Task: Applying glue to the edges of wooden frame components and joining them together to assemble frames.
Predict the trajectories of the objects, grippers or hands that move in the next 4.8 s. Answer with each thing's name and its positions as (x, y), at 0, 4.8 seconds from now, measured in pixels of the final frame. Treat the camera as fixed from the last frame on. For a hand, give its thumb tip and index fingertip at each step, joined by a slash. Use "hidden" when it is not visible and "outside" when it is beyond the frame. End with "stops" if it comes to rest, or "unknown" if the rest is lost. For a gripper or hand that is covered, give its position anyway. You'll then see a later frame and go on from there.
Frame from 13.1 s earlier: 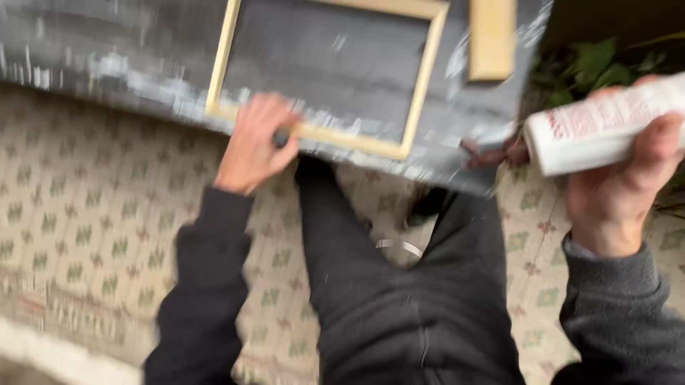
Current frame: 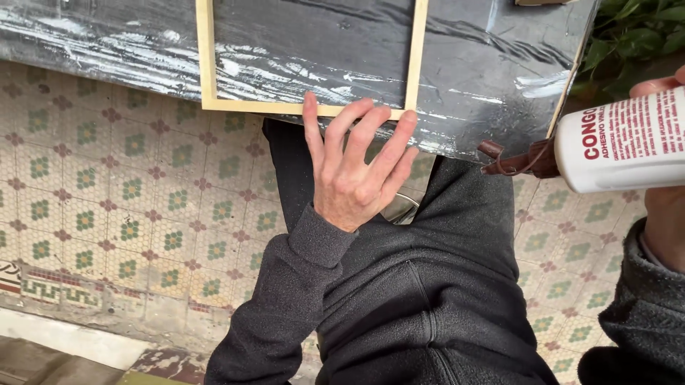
light wooden rectangular frame: (310, 27) (294, 7)
left hand: (411, 145)/(413, 112) (432, 191)/(427, 147)

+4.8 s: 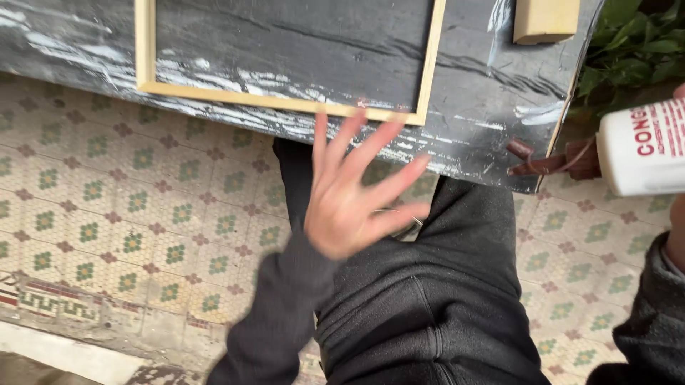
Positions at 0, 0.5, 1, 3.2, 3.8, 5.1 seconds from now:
light wooden rectangular frame: (289, 32) (319, 29) (319, 29) (304, 66) (301, 76) (313, 61)
white glue bottle with brown nozzle: hidden hidden outside (521, 93) (485, 92) hidden
left hand: (422, 203)/(416, 160) (372, 207)/(393, 232) (360, 202)/(374, 227) (375, 155)/(372, 139) (415, 186)/(387, 138) (404, 185)/(373, 143)

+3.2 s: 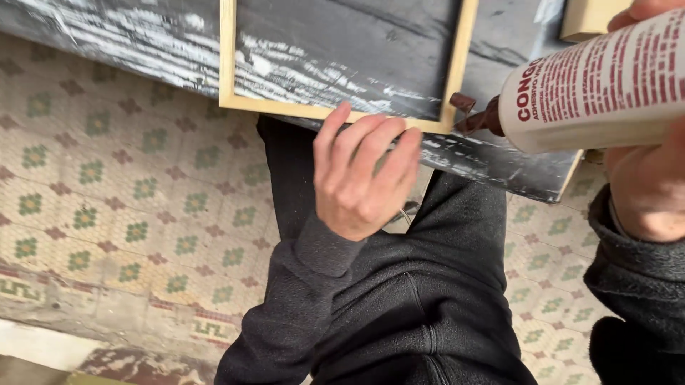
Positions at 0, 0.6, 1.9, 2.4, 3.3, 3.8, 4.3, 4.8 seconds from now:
light wooden rectangular frame: (345, 37) (335, 48) (346, 33) outside outside outside (365, 6) (349, 9)
white glue bottle with brown nozzle: (594, 91) (554, 87) hidden hidden hidden hidden hidden hidden
left hand: (409, 145)/(414, 128) (449, 181)/(430, 127) (439, 180)/(414, 133) (382, 216)/(332, 233) (471, 274)/(419, 231) outside (420, 169)/(423, 134) (385, 137)/(406, 106)
right hand: outside/(626, 54) (641, 122)/(588, 44) unknown

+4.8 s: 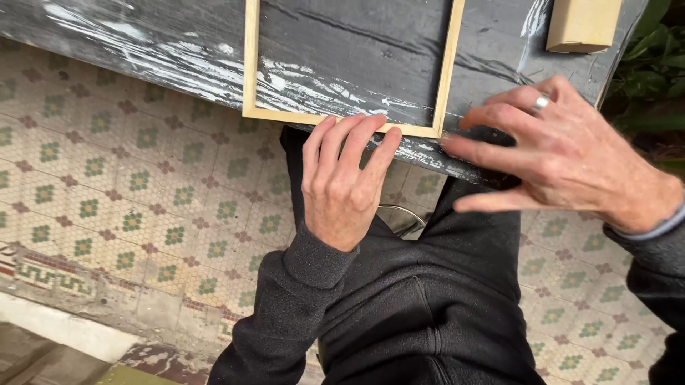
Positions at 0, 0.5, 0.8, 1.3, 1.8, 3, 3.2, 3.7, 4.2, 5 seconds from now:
light wooden rectangular frame: (351, 45) (345, 32) (255, 246) (247, 276) (260, 273) (289, 264) (282, 265) (304, 259) (297, 256) (340, 282)
left hand: (379, 156)/(394, 129) (397, 182)/(416, 163) (450, 305)/(440, 316) (462, 323)/(454, 339) (468, 318)/(454, 339) (473, 321)/(458, 334) (473, 317)/(458, 333) (483, 328)/(465, 340) (464, 323)/(445, 332) (395, 337)/(366, 318)
right hand: (467, 212)/(455, 147) (549, 262)/(528, 173) outside/(515, 249) outside/(484, 302) outside/(499, 285) outside/(485, 342) outside/(505, 345) outside/(510, 381) (483, 338)/(466, 213) (374, 345)/(361, 220)

